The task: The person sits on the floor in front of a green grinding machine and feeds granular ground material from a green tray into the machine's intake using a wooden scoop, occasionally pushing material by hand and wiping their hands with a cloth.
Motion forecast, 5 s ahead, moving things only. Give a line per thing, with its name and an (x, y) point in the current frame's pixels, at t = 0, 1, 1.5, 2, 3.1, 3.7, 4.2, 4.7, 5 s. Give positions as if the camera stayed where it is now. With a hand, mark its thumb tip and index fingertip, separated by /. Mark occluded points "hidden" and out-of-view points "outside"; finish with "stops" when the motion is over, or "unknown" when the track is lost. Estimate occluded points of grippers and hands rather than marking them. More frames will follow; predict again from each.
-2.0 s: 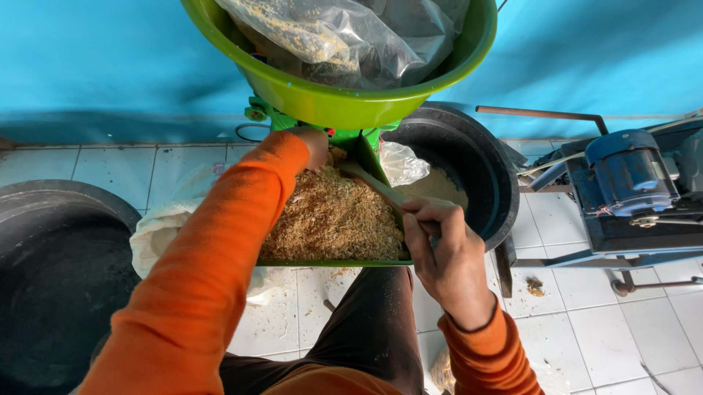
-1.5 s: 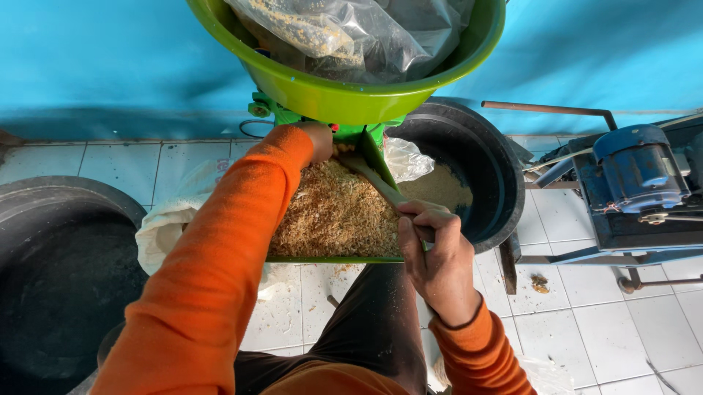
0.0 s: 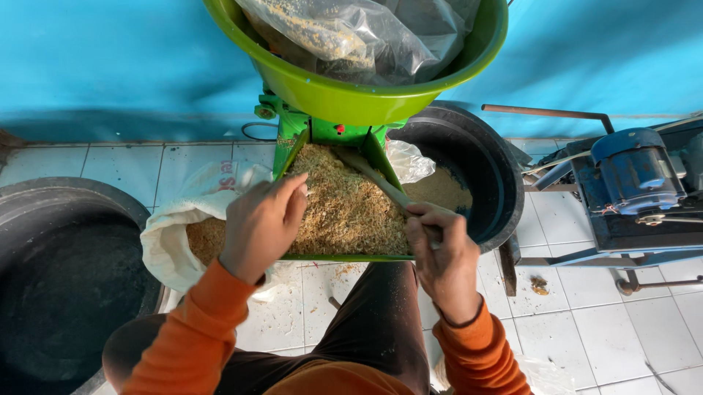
wooden spatula: (389, 189) (367, 182) stops
gray-brown cloth: hidden outside outside hidden (280, 322) (273, 316) (271, 326) (326, 302) (315, 311)
left hand: (300, 192)/(305, 173) (325, 240)/(335, 217) (262, 273)/(238, 249) (149, 364)/(58, 374) (276, 302)/(277, 297) (265, 278)/(291, 266) (307, 335)/(328, 302) (306, 352)/(324, 340) (304, 311)/(318, 300)
right hand: (417, 228)/(430, 224) (465, 196)/(468, 184) outside unknown

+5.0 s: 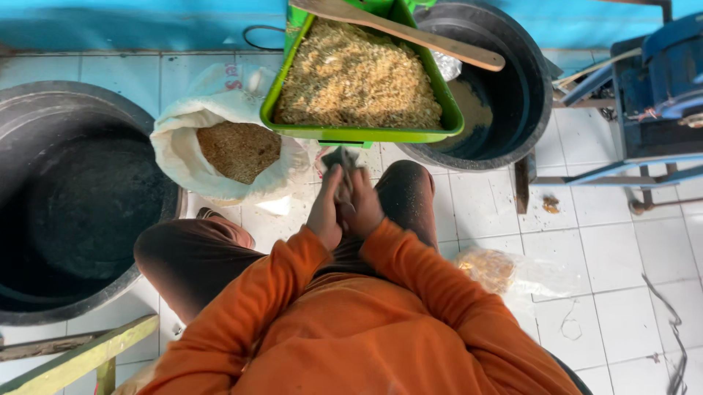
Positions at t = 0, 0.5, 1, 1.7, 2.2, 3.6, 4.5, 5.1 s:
wooden spatula: (400, 31) (400, 31) (400, 31) (400, 31) (400, 31) (400, 31) outside outside
gray-brown cloth: (344, 178) (377, 216) (409, 191) (282, 242) (208, 220) hidden hidden hidden
left hand: (335, 173)/(346, 169) (272, 216)/(271, 203) (293, 233)/(294, 217) (296, 256)/(284, 215) (209, 227)/(205, 206) (310, 25)/outside (341, 45)/(322, 12) (337, 31)/(335, 39)
right hand: (348, 186)/(348, 173) (391, 222)/(384, 217) (412, 210)/(409, 199) (279, 242)/(262, 232) (315, 225)/(311, 211) outside (467, 49)/(486, 11) (529, 35)/(540, 20)

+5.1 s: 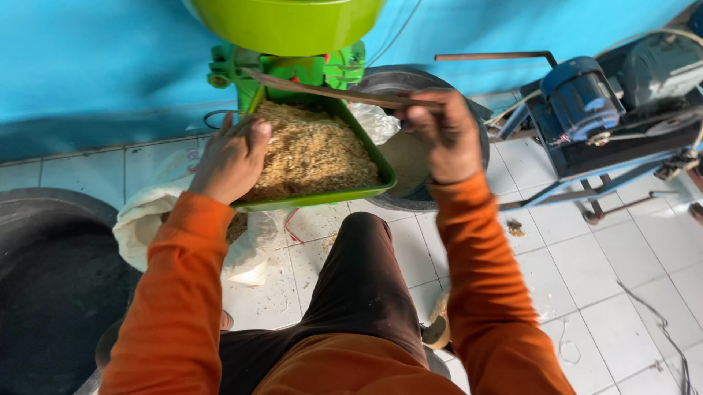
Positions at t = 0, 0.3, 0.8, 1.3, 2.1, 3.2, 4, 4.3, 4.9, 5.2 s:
wooden spatula: (346, 95) (384, 112) (388, 123) (388, 127) (352, 136) (351, 120) (363, 119) (351, 107) (344, 114) (339, 112)
left hand: (261, 127)/(265, 130) (265, 120)/(269, 118) (266, 121)/(271, 124) (262, 110)/(267, 108) (261, 152)/(261, 146) (311, 269)/(311, 259) (287, 164)/(274, 143) (285, 138)/(270, 119) (288, 141)/(267, 124) (288, 143)/(268, 127)
right hand: (412, 113)/(417, 101) (443, 117)/(450, 103) (431, 135)/(455, 121) (437, 137)/(459, 131) (379, 150)/(395, 142) (381, 130)/(397, 124) (389, 129)/(403, 123) (376, 113)/(388, 103) (361, 132)/(371, 123) (359, 128)/(373, 123)

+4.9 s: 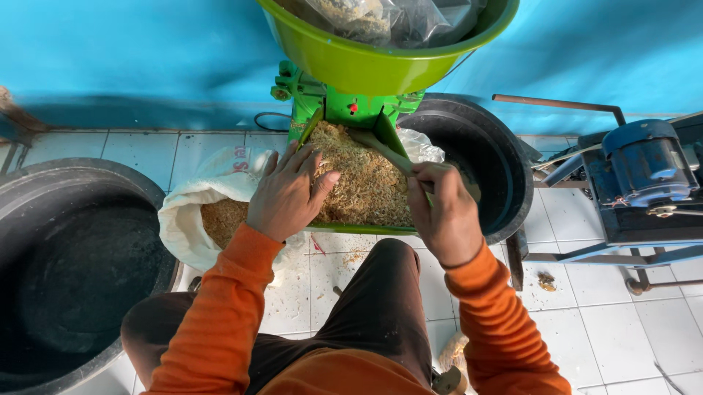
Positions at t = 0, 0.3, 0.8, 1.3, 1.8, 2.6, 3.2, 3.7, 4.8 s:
wooden spatula: (398, 160) (393, 158) (392, 162) (402, 156) (410, 176) (421, 174) (398, 159) (395, 163) (386, 155)
right hand: (413, 184)/(426, 178) (412, 180)/(428, 179) (413, 184)/(428, 180) (424, 180)/(437, 173) (429, 197)/(445, 196) (447, 199)/(464, 197) (419, 181)/(430, 177) (429, 189)/(443, 187) (405, 181)/(415, 176)

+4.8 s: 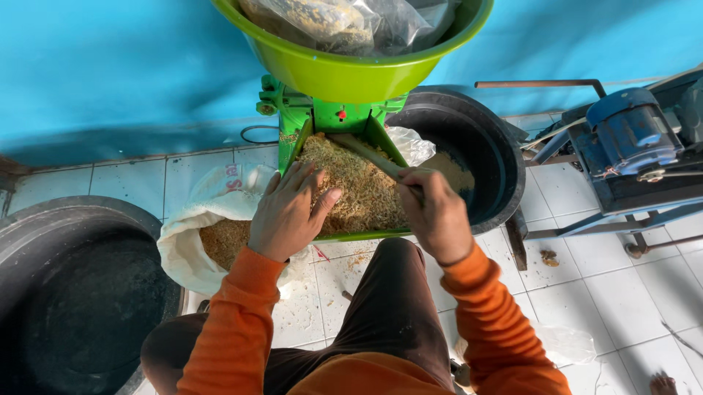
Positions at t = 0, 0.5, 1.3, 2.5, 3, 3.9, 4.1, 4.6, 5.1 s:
wooden spatula: (382, 163) (387, 164) (371, 162) (428, 154) (400, 163) (398, 162) (406, 159) (403, 161) (389, 152)
right hand: (405, 187)/(414, 181) (406, 187)/(417, 182) (394, 189)/(403, 185) (467, 152)/(485, 149) (427, 184)/(438, 177) (427, 184)/(439, 180) (433, 179)/(446, 176) (426, 179)/(435, 175) (420, 178)/(432, 173)

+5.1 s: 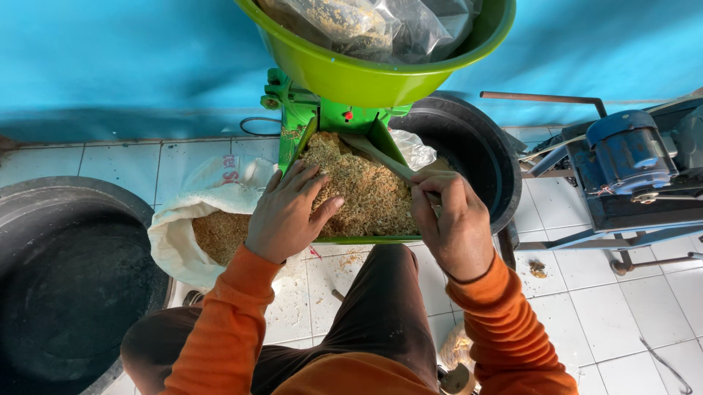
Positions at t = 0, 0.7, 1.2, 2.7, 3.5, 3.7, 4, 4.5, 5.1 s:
wooden spatula: (395, 167) (404, 175) (397, 168) (481, 201) (474, 188) (439, 174) (433, 159) (405, 153) (387, 157)
left hand: (339, 202)/(322, 178) (339, 201)/(323, 178) (340, 201)/(323, 179) (359, 169)/(351, 175) (321, 155)/(328, 150) (317, 157)/(326, 147) (326, 170)/(323, 152) (342, 184)/(320, 153) (317, 184)/(312, 165)
right hand: (424, 194)/(437, 191) (424, 196)/(434, 192) (431, 199)/(442, 194) (568, 224)/(592, 231) (521, 205)/(546, 205) (475, 188)/(496, 185) (472, 183)/(492, 180) (454, 164)/(475, 151) (428, 180)/(441, 176)

